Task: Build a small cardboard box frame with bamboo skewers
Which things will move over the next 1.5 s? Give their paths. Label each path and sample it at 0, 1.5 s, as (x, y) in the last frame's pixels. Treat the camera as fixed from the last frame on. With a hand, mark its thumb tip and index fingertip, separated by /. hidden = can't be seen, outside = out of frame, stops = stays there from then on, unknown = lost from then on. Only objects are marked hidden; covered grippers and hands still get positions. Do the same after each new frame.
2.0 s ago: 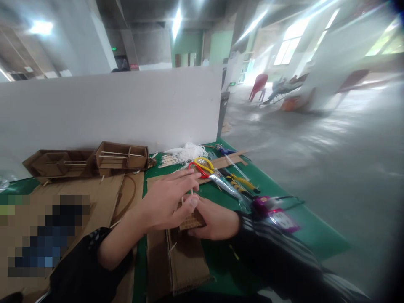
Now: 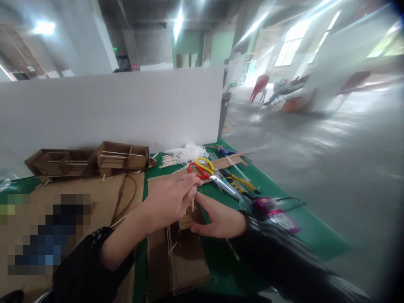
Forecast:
left hand: (194, 189)/(202, 184) (201, 199)/(207, 182)
right hand: (193, 229)/(184, 201) (207, 205)/(202, 188)

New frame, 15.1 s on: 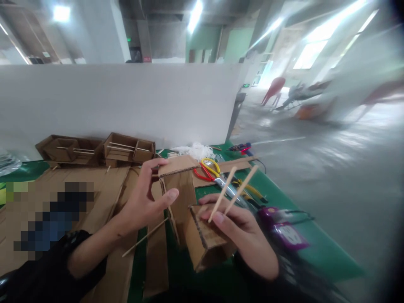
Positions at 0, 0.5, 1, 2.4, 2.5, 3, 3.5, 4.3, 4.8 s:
small cardboard box with two upright skewers: (208, 237) (187, 214) (184, 213) (190, 210) (189, 210) (187, 209) stops
tall open cardboard frame: (179, 198) (178, 187) (179, 187) (186, 184) stops
long bamboo skewer: (146, 237) (146, 237) (146, 237) (139, 214) (142, 217) (154, 233) stops
left hand: (174, 189)/(168, 165) (174, 184)/(171, 161) (182, 193)/(175, 162) (147, 202)/(151, 194) (155, 192)/(157, 180) (200, 176)/(203, 162) (192, 173)/(202, 163) stops
right hand: (211, 210)/(202, 216) (186, 199)/(181, 204) (182, 200)/(177, 204) (187, 193)/(184, 198) (187, 193)/(183, 198) (185, 194)/(180, 198) (184, 192)/(183, 193) (186, 210)/(190, 194) (187, 210)/(190, 193)

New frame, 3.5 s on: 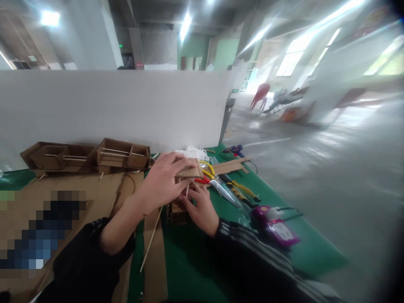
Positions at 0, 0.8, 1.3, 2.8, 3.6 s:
small cardboard box with two upright skewers: (181, 210) (181, 209) (182, 210) (190, 188) (192, 193)
left hand: (187, 176)/(197, 166) (188, 179)/(197, 168) (188, 179)/(197, 168) (196, 193)/(199, 170) (174, 182)/(197, 171)
right hand: (181, 195)/(179, 197) (183, 214)/(187, 197) (183, 214)/(186, 197) (191, 188)/(192, 177) (186, 206)/(194, 183)

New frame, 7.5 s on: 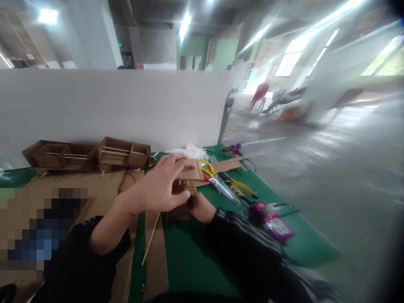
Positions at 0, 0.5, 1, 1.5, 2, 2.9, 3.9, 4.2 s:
long bamboo skewer: (152, 236) (152, 236) (152, 236) (152, 236) (152, 236) (152, 236) (159, 216) (159, 215)
left hand: (185, 192)/(198, 168) (182, 180)/(196, 168) (184, 180)/(196, 168) (184, 180)/(196, 169) (183, 180)/(197, 168) (180, 183)/(198, 167) (182, 238)/(182, 217) (185, 232)/(181, 215)
right hand: (178, 205)/(177, 204) (178, 207)/(174, 199) (178, 206)/(173, 194) (178, 206)/(173, 193) (179, 207)/(174, 196) (179, 206)/(174, 198) (178, 207)/(175, 205) (178, 206)/(174, 200)

